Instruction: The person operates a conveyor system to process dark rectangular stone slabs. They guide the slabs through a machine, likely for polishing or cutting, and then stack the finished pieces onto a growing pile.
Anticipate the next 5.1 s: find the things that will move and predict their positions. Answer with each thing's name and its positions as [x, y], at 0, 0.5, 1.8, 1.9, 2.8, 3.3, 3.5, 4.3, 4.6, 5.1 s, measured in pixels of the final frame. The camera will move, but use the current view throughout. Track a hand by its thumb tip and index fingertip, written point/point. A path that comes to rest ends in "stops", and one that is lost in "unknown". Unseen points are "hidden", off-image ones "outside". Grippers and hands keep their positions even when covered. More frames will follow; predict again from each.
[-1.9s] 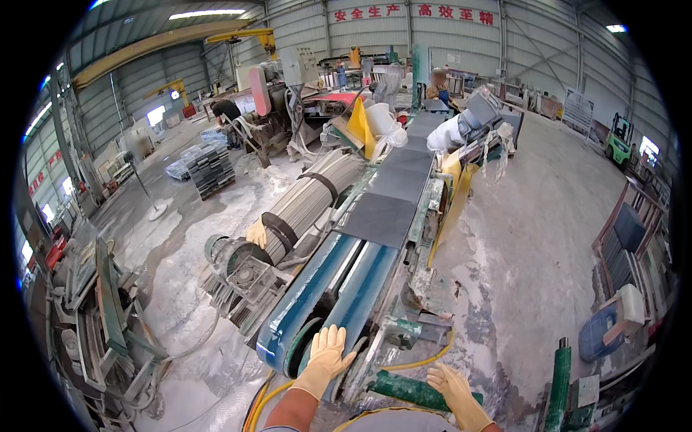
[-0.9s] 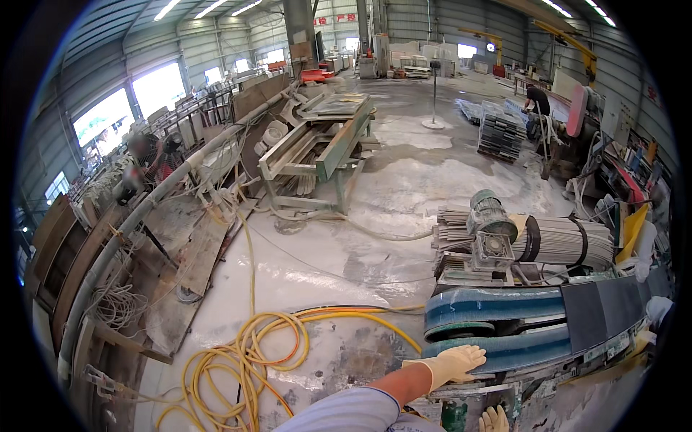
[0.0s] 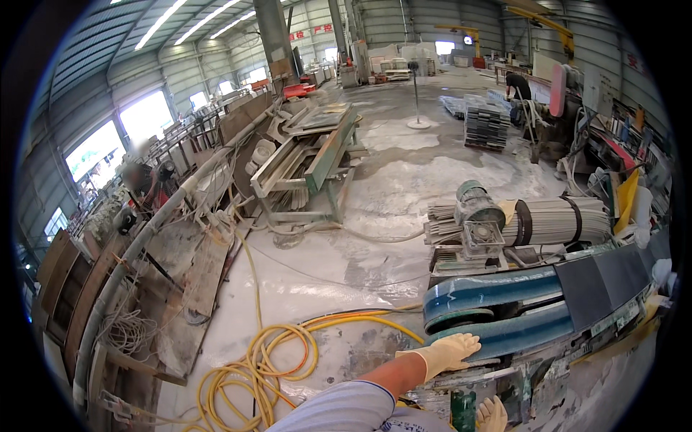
right hand: [498, 405]/[495, 397] [495, 410]/[495, 402] [494, 424]/[489, 416] [490, 419]/[489, 414] outside outside outside outside outside outside

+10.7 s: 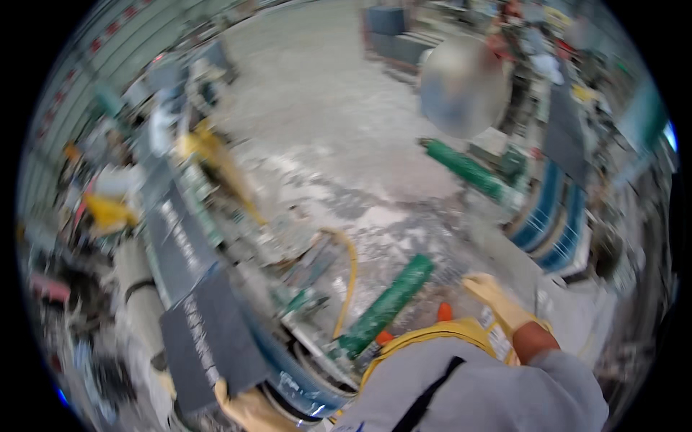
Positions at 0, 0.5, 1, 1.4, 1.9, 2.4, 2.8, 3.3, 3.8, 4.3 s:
dark rectangular stone slab: [211, 340] [432, 248] [557, 218] [565, 204] [558, 195] [558, 193] [565, 187] [561, 183] stops
left hand: [222, 379]/[226, 363] [412, 299]/[410, 274] [547, 213]/[541, 199] [553, 183]/[547, 175] [543, 176]/[537, 170] [543, 176]/[537, 168] [526, 162]/[519, 156] [390, 252]/[374, 248] [372, 298]/[358, 297] [271, 328]/[256, 324]
right hand: [464, 283]/[464, 279] [476, 251]/[459, 248] [557, 253]/[556, 245] [569, 229]/[563, 225] [561, 225]/[555, 219] [562, 225]/[551, 223] [578, 210]/[568, 223] [523, 240]/[514, 256] [504, 295]/[500, 299] [471, 250]/[463, 255]

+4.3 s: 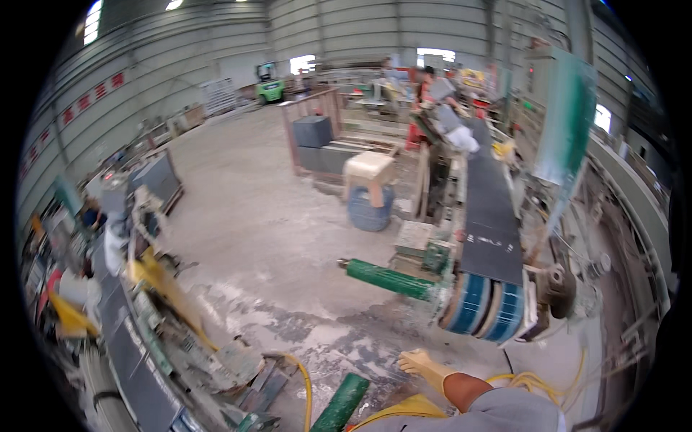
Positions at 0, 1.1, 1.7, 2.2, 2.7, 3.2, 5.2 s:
left hand: outside outside outside outside [176, 400]/[177, 393] [204, 364]/[209, 349] outside
right hand: [416, 354]/[410, 360] [369, 333]/[370, 342] [359, 341]/[360, 351] [335, 338]/[338, 346] [296, 374]/[301, 369] [247, 405]/[251, 395] [369, 371]/[369, 370]

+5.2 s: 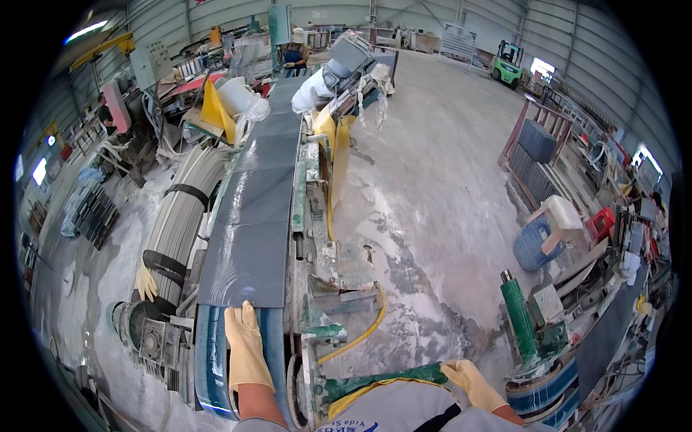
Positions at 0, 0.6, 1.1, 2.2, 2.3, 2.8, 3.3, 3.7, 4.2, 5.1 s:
dark rectangular stone slab: [244, 265] [249, 272] [236, 262] [549, 389] [562, 399] [577, 408] [590, 381] [593, 375] [588, 366] [588, 366]
left hand: [229, 308]/[235, 301] [222, 312]/[233, 309] [217, 280]/[226, 273] [506, 376]/[509, 370] [526, 379]/[525, 374] [552, 384]/[551, 375] [564, 367]/[562, 361] [567, 363]/[565, 357] [568, 349]/[569, 343] [334, 343]/[318, 330]
right hand: [443, 369]/[441, 367] [442, 381]/[440, 380] [437, 382]/[436, 379] [533, 411]/[530, 398] [537, 422]/[534, 412] outside/[535, 429] [546, 414]/[547, 412] [551, 409]/[549, 406] [553, 415]/[542, 421] [517, 389]/[512, 401]

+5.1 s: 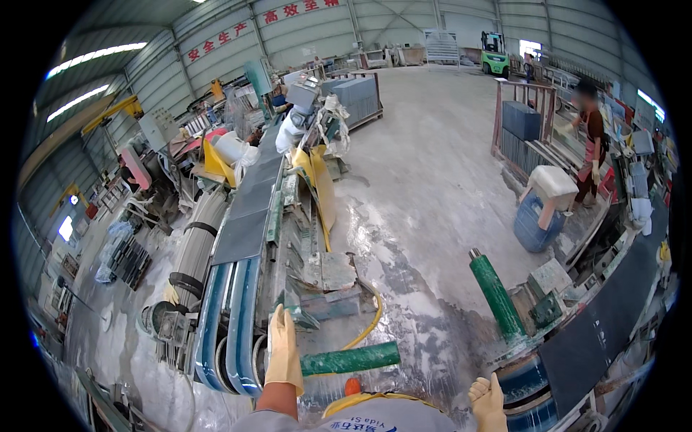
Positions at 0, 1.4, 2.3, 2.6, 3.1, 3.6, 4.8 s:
left hand: [288, 314]/[281, 306] [258, 300]/[253, 290] [257, 306]/[253, 296] [258, 308]/[253, 298] [256, 310]/[252, 300] [256, 313]/[252, 302] [255, 321]/[251, 310]
right hand: [496, 373]/[487, 387] [394, 325]/[387, 331] [386, 335]/[383, 339] stops

